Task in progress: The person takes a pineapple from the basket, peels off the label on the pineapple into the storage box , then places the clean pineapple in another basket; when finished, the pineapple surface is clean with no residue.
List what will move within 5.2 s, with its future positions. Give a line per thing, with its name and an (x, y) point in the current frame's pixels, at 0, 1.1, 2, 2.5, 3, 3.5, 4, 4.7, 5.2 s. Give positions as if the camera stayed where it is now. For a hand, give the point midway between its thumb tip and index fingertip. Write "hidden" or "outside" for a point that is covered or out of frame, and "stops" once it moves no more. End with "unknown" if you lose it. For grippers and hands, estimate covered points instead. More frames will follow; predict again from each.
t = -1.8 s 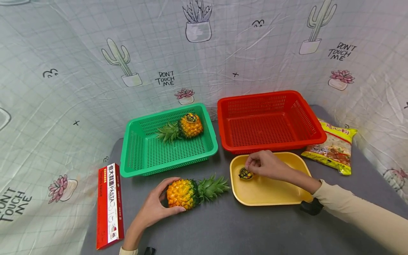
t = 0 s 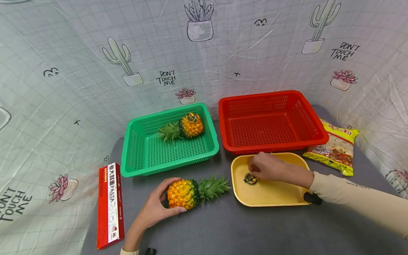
right hand: (251, 174) (241, 173) (217, 174) (196, 180) (184, 182) (177, 187) (175, 190) (176, 195) (181, 195)

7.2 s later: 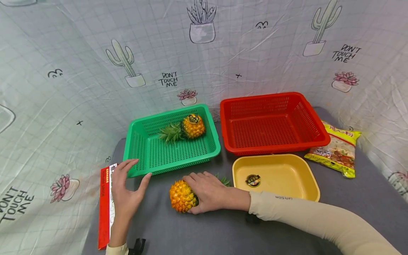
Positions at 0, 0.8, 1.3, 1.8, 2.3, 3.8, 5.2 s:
small pineapple with dark green crown: (191, 196) (191, 195) (191, 196) (191, 196) (191, 196) (197, 170) (233, 120)
left hand: (142, 168) (129, 164) (131, 162) stops
right hand: (184, 196) (183, 196) (183, 196) (184, 196) (183, 197) (189, 172) (228, 122)

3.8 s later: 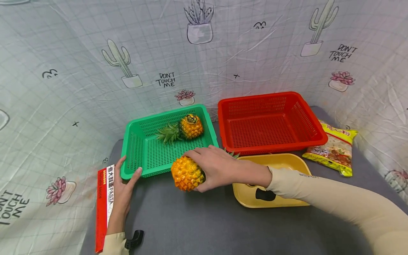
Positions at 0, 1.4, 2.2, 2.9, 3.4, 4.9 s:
small pineapple with dark green crown: (195, 171) (231, 121) (242, 114) (243, 114) (243, 118) (246, 120)
right hand: (187, 173) (226, 123) (238, 116) (239, 115) (239, 118) (217, 111)

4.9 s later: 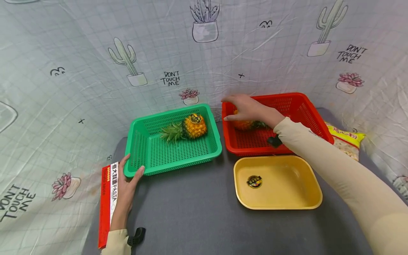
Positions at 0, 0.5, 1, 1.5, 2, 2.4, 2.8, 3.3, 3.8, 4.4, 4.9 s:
small pineapple with spreading green crown: (187, 128) (187, 128) (187, 128) (187, 128) (187, 128) (187, 128) (187, 130) (187, 129) (186, 128) (180, 130) (178, 134)
right hand: (221, 111) (203, 113) (192, 115) (187, 118) (185, 123) (186, 125) (187, 128) (186, 128) (185, 127) (180, 130) (178, 134)

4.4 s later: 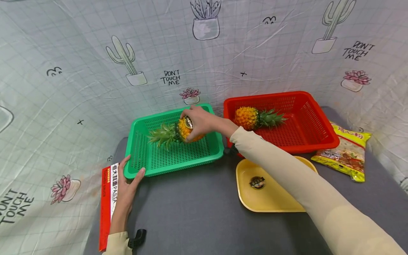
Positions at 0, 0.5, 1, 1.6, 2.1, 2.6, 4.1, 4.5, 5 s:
small pineapple with spreading green crown: (180, 130) (178, 135) (176, 141) (174, 146) (173, 154) (177, 158) (186, 175) (188, 179) (189, 183)
right hand: (181, 130) (179, 134) (177, 141) (176, 146) (176, 153) (180, 156) (191, 173) (192, 178) (193, 183)

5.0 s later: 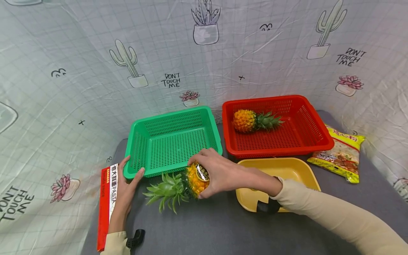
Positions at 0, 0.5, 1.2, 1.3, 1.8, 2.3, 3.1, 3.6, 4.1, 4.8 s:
small pineapple with spreading green crown: (188, 182) (188, 185) (187, 190) (187, 191) (187, 195) (186, 197) stops
right hand: (192, 182) (191, 185) (190, 190) (189, 191) (190, 195) stops

